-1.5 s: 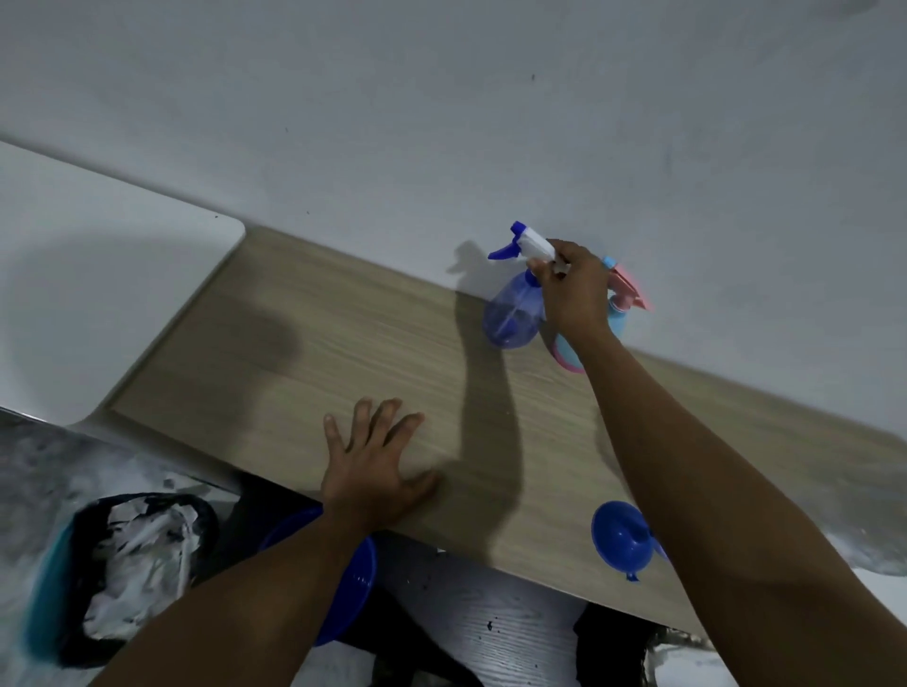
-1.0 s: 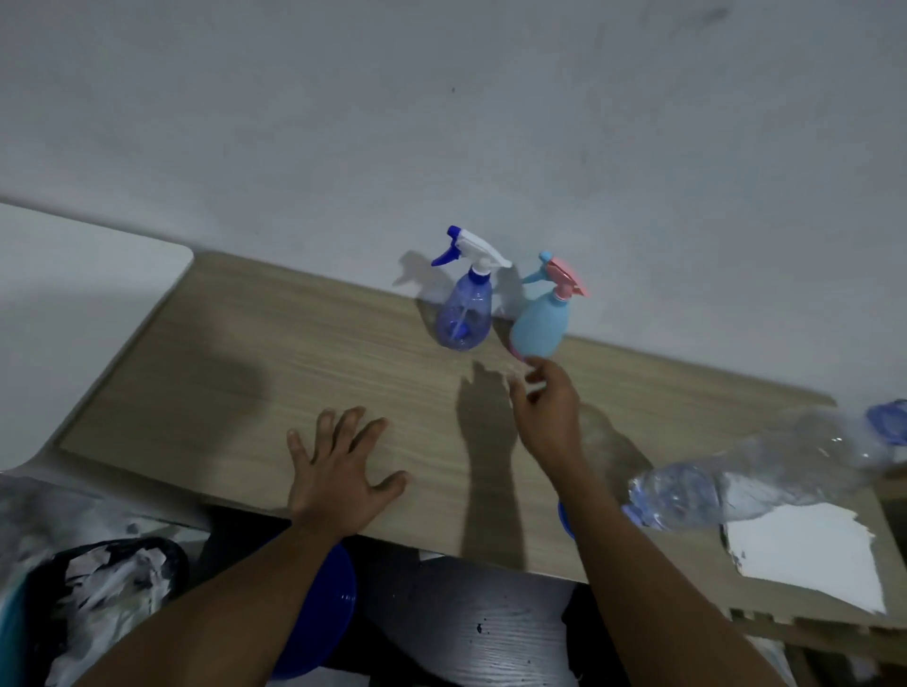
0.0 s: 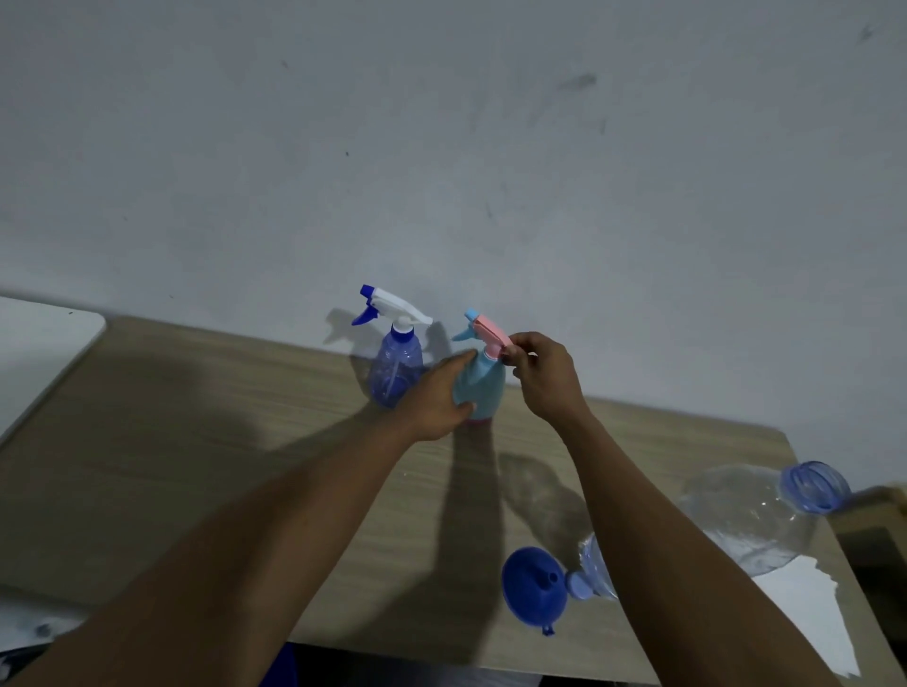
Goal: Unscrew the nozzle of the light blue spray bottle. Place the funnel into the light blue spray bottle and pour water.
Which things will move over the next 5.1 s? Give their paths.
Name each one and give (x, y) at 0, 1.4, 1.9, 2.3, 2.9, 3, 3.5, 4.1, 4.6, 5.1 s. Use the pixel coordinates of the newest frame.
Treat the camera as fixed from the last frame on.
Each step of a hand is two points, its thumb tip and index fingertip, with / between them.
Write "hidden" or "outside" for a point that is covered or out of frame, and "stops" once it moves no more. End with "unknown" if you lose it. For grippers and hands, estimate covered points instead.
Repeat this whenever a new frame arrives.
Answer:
light blue spray bottle body: (480, 388) (502, 556) (487, 572) (480, 574) (479, 554) (482, 550) (417, 522) (406, 527) (396, 528) (395, 529)
pink and blue spray nozzle: (486, 331) (578, 363) (567, 359) (560, 364) (580, 311) (583, 312) (804, 247) (508, 430) (492, 427) (502, 448)
left hand: (477, 402)/(477, 350) outside/(527, 469) outside/(513, 491) outside/(507, 497) outside/(491, 475) outside/(495, 468) (424, 608)/(394, 492) (408, 573)/(400, 502) (393, 563)/(386, 506) (393, 564)/(383, 503)
right hand: (512, 344)/(504, 344) (558, 435)/(577, 410) (573, 456)/(574, 413) (583, 455)/(571, 423) (585, 429)/(579, 375) (578, 423)/(576, 362) (761, 299)/(809, 269) (513, 443)/(528, 426) (501, 438)/(514, 428) (542, 483)/(542, 463)

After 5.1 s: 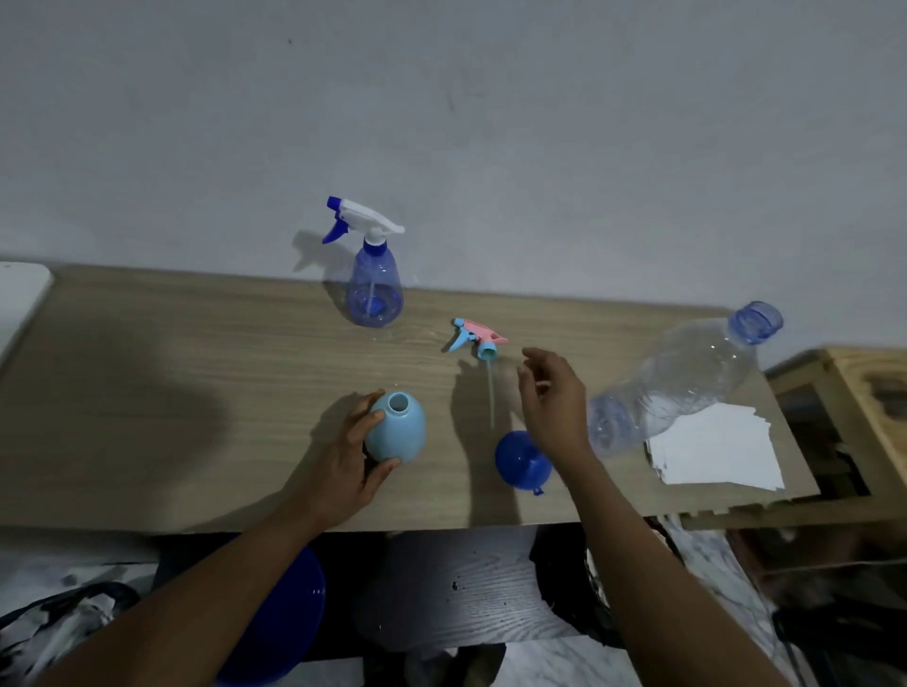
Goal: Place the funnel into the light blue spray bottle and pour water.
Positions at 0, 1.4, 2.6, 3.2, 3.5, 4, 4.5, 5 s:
light blue spray bottle body: (395, 429) (404, 425) (405, 432) (409, 434) (406, 431) (406, 453) stops
blue plastic funnel: (522, 460) (467, 370) (410, 379) stops
clear plastic water bottle: (677, 382) (677, 382) (677, 382) (677, 382) (664, 397) (645, 401) (594, 460) (612, 474)
left hand: (399, 454)/(382, 405) (406, 435)/(390, 391) (400, 434)/(385, 392) (402, 436)/(390, 396) (399, 440)/(380, 395) (428, 436)/(375, 345) (426, 425)/(396, 356) (426, 426)/(399, 360)
right hand: (524, 369)/(523, 352) (511, 377)/(495, 381) (474, 389)/(457, 394) (642, 422)/(729, 397) (633, 393)/(709, 357) (610, 378)/(700, 296) (524, 443)/(529, 327) (521, 457)/(510, 356)

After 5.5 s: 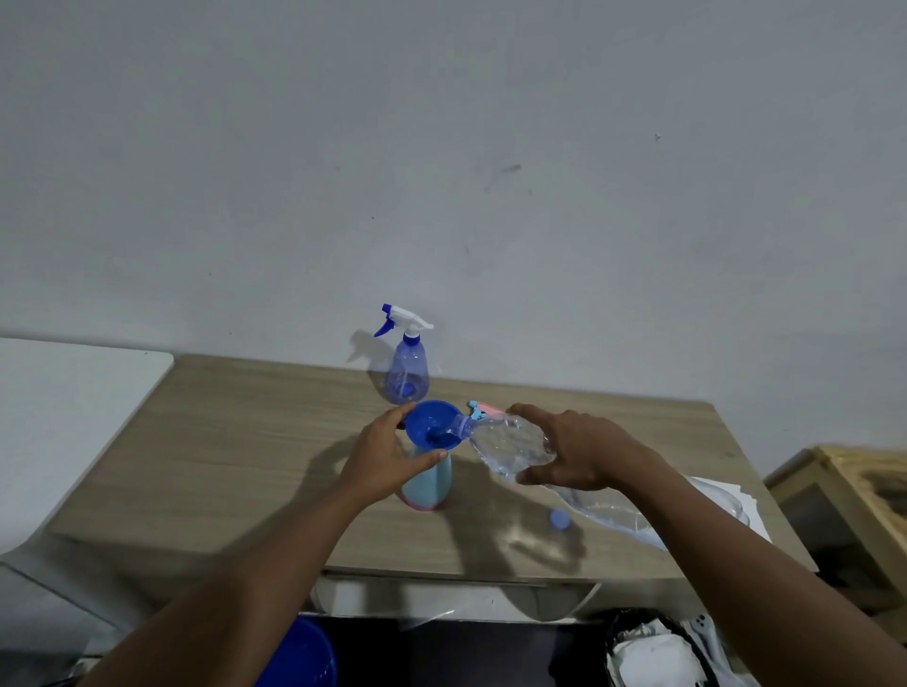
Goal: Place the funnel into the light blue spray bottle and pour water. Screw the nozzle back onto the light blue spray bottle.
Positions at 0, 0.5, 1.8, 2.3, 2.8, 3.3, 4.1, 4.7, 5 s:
pink and blue spray nozzle: (485, 411) (485, 411) (485, 411) (485, 411) (485, 411) (485, 411) (485, 411) (483, 398) (490, 364)
blue plastic funnel: (434, 425) (434, 425) (434, 425) (434, 426) (499, 418) (471, 507) stops
clear plastic water bottle: (581, 476) (568, 479) (627, 434) stops
left hand: (446, 453)/(426, 406) (446, 454)/(429, 406) (446, 453)/(425, 408) (446, 456)/(423, 404) (434, 471)/(420, 436) (430, 471)/(422, 440) (427, 470)/(420, 437) (428, 489)/(423, 438) (431, 486)/(424, 435)
right hand: (516, 474)/(508, 404) (518, 462)/(526, 388) (546, 454)/(543, 458) (470, 427)/(460, 438) (528, 434)/(518, 440) (491, 531)/(486, 532) (508, 426)/(514, 421) (487, 412)/(502, 403) (494, 388)/(508, 378)

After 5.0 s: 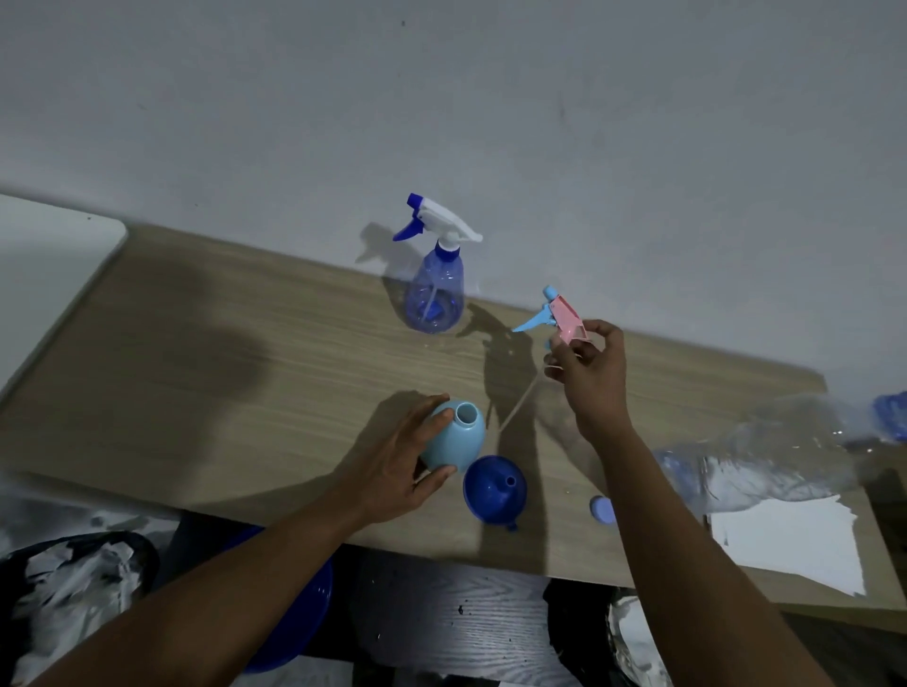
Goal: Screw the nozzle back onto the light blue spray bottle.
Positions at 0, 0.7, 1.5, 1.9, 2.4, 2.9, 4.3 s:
light blue spray bottle body: (455, 436) (465, 465) (641, 556) (708, 593) (794, 588) (755, 551) (722, 548)
pink and blue spray nozzle: (561, 316) (632, 240) hidden hidden hidden hidden hidden
left hand: (451, 465)/(450, 402) (473, 491)/(459, 398) (661, 595)/(651, 407) (735, 631)/(735, 413) (783, 671)/(869, 460) (752, 656)/(789, 430) (698, 619)/(816, 473)
right hand: (555, 341)/(579, 330) (584, 281)/(622, 225) (796, 368)/(820, 251) (901, 388)/outside outside outside outside

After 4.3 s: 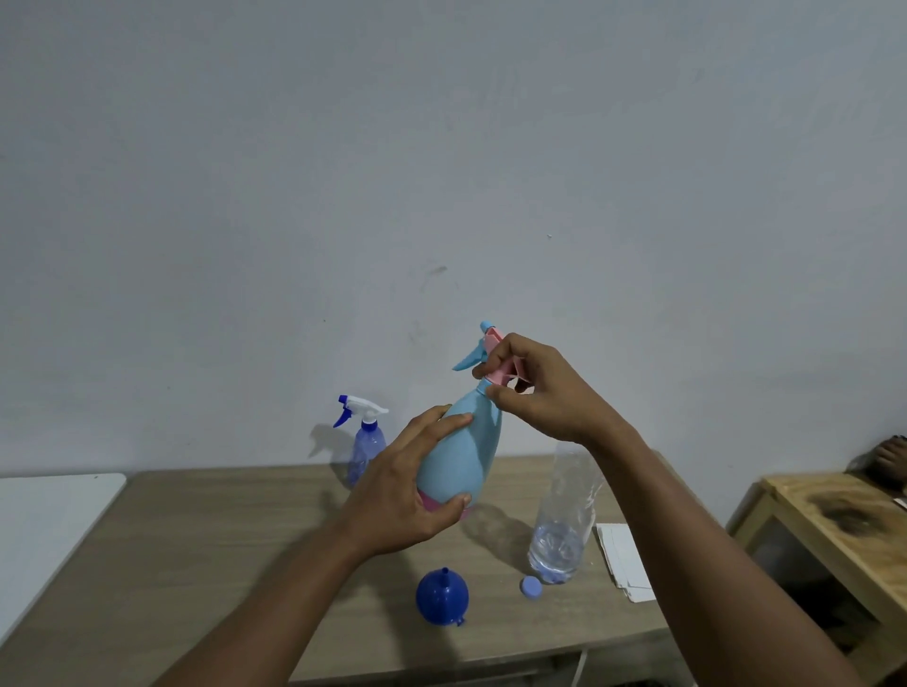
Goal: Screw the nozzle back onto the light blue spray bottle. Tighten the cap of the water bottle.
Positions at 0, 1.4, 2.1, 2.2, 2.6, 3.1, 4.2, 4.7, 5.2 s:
light blue spray bottle body: (459, 453) (459, 454) (451, 458) (451, 456) (452, 457) (473, 547) (466, 492) (416, 458) (417, 459)
pink and blue spray nozzle: (490, 348) (488, 348) (479, 352) (477, 349) (481, 354) (488, 444) (460, 419) (409, 415) (413, 415)
left hand: (471, 494)/(465, 413) (471, 497)/(462, 413) (466, 501)/(454, 414) (466, 499)/(453, 413) (470, 502)/(442, 418) (434, 563)/(417, 501) (353, 586)/(326, 579) (353, 588)/(328, 570) (355, 587)/(330, 568)
right hand: (487, 385)/(489, 374) (484, 393)/(492, 379) (475, 390)/(474, 373) (474, 389)/(471, 368) (459, 378)/(488, 334) (477, 435)/(463, 447) (456, 426)/(461, 432) (413, 422)/(412, 417) (444, 460)/(452, 438)

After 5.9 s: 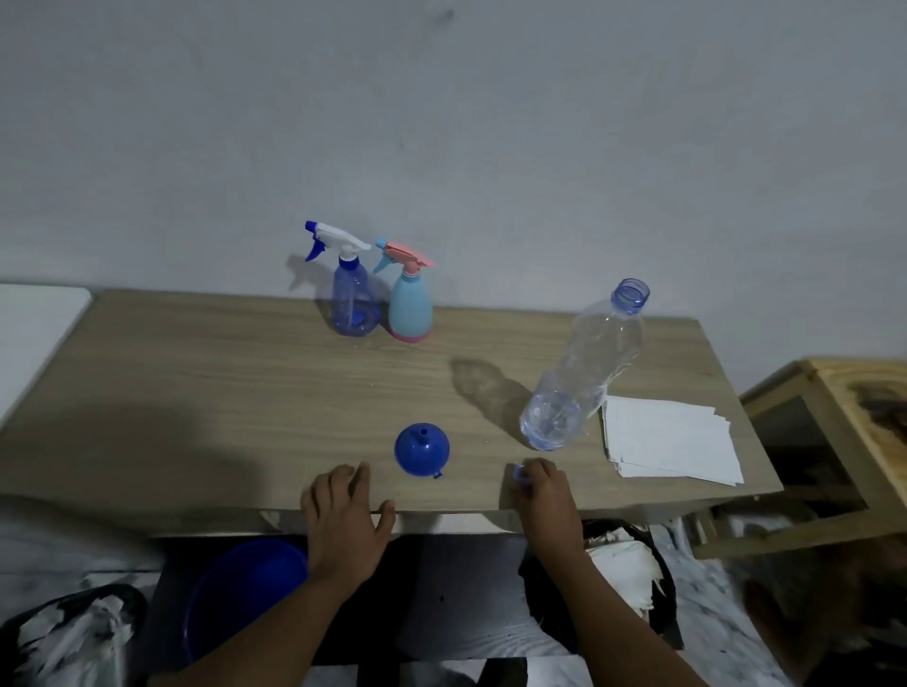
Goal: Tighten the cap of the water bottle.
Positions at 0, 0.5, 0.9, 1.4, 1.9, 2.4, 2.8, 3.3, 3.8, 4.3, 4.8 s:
blue plastic funnel: (422, 449) (422, 449) (422, 449) (422, 449) (422, 449) (422, 449) (422, 449) (422, 449) (422, 448) (449, 375) (469, 331)
clear plastic water bottle: (584, 368) (584, 368) (599, 379) (597, 376) (592, 376) (591, 375) (591, 375) (589, 371) (579, 362) (582, 319) (543, 262)
small blue bottle cap: (522, 475) (637, 384) (640, 280) (618, 290) (606, 283) (604, 284) (605, 281) (606, 287) (610, 289) (632, 243) (570, 191)
left hand: (388, 504)/(360, 478) (520, 420)/(490, 386) (622, 354)/(598, 302) (612, 354)/(597, 299) (606, 351)/(590, 299) (606, 352)/(591, 299) (607, 349)/(591, 297) (548, 380)/(518, 326) (452, 461)/(411, 422) (455, 391)/(439, 357) (473, 337)/(459, 313)
right hand: (521, 484)/(515, 482) (644, 391)/(643, 380) (668, 288)/(651, 267) (636, 297)/(630, 283) (626, 291)/(622, 274) (630, 286)/(610, 269) (624, 291)/(624, 276) (600, 406)/(614, 354) (545, 427)/(580, 385) (527, 381)/(564, 350) (506, 318)/(537, 290)

